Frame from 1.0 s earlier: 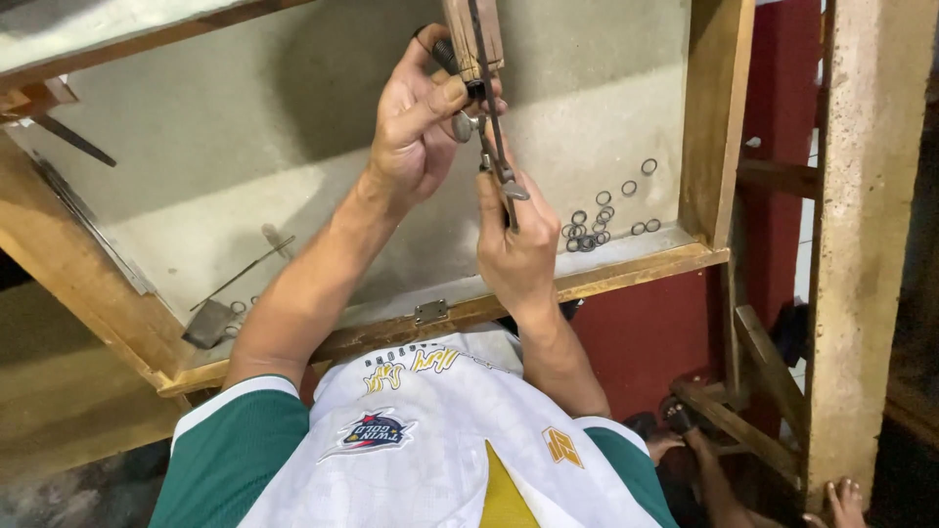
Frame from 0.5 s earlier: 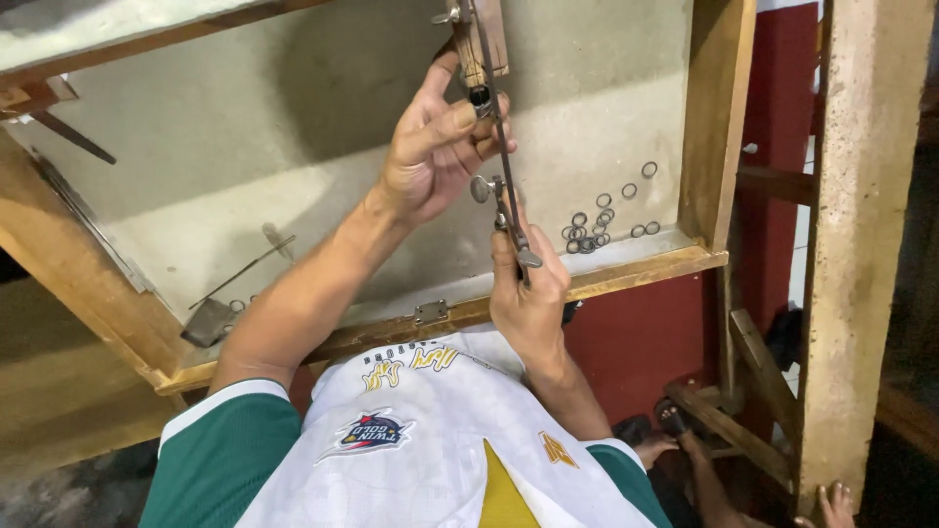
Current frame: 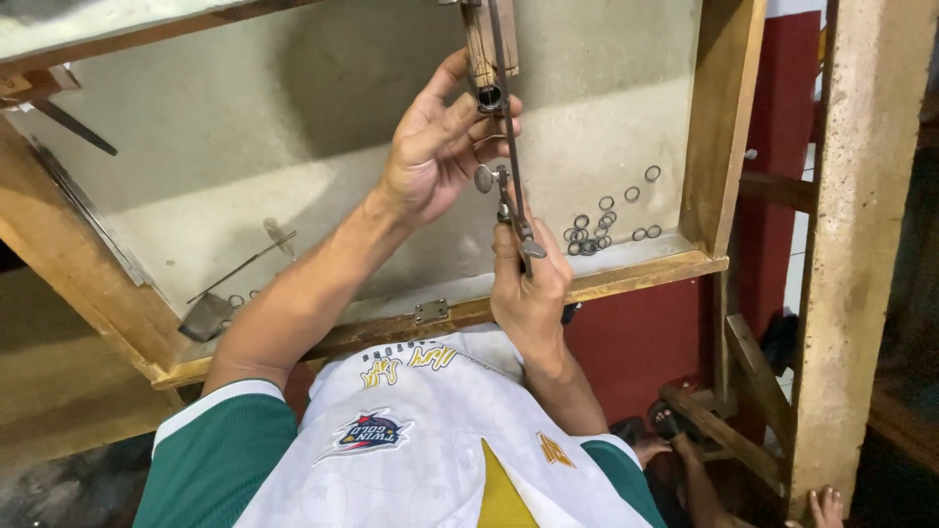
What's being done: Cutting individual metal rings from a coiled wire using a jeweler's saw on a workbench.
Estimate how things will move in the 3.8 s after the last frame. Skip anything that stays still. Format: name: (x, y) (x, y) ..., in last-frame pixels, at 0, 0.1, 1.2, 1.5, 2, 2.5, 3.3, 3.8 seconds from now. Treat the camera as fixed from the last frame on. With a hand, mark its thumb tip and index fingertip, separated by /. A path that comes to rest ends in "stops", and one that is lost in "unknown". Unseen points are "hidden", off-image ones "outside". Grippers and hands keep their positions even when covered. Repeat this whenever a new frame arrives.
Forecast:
jeweler's saw: (512, 147) (509, 146) (545, 191) (555, 198) (599, 193) (591, 172) (603, 174) (709, 176)
small metal ring: hidden hidden (493, 192) (494, 210) (489, 234) (501, 246) (487, 240) hidden
left hand: (471, 109)/(477, 61) (478, 107)/(475, 70) (474, 190)/(469, 135) (480, 209)/(456, 147) (480, 228)/(421, 198) (490, 243)/(430, 211) (483, 247)/(446, 210) (526, 290)/(553, 208)
right hand: (502, 233)/(513, 197) (500, 233)/(512, 197) (508, 273)/(517, 237) (509, 283)/(514, 248) (514, 294)/(512, 251) (526, 299)/(507, 249) (535, 305)/(525, 253) (556, 313)/(575, 261)

